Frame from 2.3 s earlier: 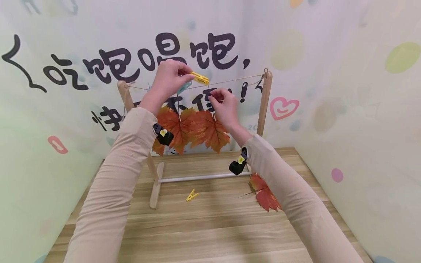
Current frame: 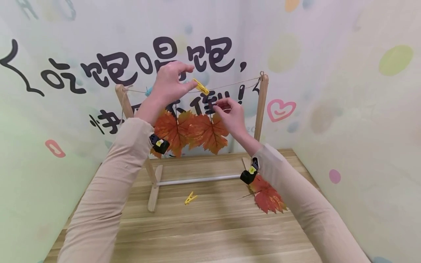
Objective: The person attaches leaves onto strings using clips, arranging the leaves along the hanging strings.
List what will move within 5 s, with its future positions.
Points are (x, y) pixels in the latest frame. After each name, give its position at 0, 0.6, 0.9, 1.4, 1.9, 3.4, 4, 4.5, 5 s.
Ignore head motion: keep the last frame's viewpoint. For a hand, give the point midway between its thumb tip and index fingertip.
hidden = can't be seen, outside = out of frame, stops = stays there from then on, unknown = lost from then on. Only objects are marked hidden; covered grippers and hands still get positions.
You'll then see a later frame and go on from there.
orange-red maple leaf: (267, 196) (267, 196) (267, 196) (267, 196) (267, 196) (267, 196) (276, 203) (272, 204) (266, 203)
left hand: (195, 76) (200, 99) (204, 117) (201, 137) (194, 148) (190, 191) (191, 195) (191, 192) (194, 197)
right hand: (214, 105) (228, 125) (233, 137) (238, 158) (240, 177) (243, 198) (242, 195) (239, 189) (236, 189)

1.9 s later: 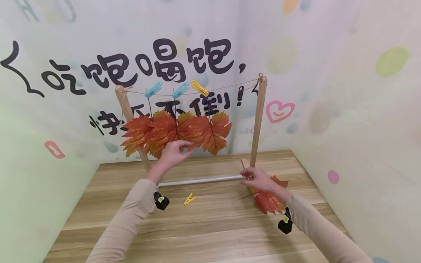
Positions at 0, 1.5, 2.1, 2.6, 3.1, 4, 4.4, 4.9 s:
yellow clothespin: (189, 199) (189, 199) (189, 199) (191, 198) (191, 197) (194, 186) (200, 171) (200, 154)
orange-red maple leaf: (268, 197) (268, 197) (274, 203) (269, 204) (263, 203) (261, 206) (254, 203) (248, 197)
left hand: (193, 149) (189, 192) (190, 196) (190, 193) (194, 198) (196, 186) (200, 171) (202, 153)
right hand: (239, 178) (243, 199) (241, 196) (238, 189) (235, 189) (233, 186) (230, 177) (226, 161)

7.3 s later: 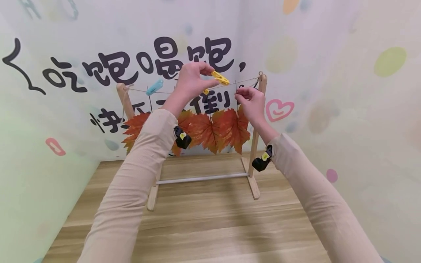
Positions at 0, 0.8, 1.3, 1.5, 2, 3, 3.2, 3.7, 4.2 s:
yellow clothespin: (220, 78) (226, 76) (226, 78) (227, 80) (229, 80) stops
left hand: (216, 78) (220, 74) (220, 73) (221, 75) (224, 76) (222, 79) (222, 79) (222, 76) (209, 71)
right hand: (235, 93) (235, 92) (235, 92) (235, 92) (234, 92) (234, 95) (234, 95) (235, 97) (240, 105)

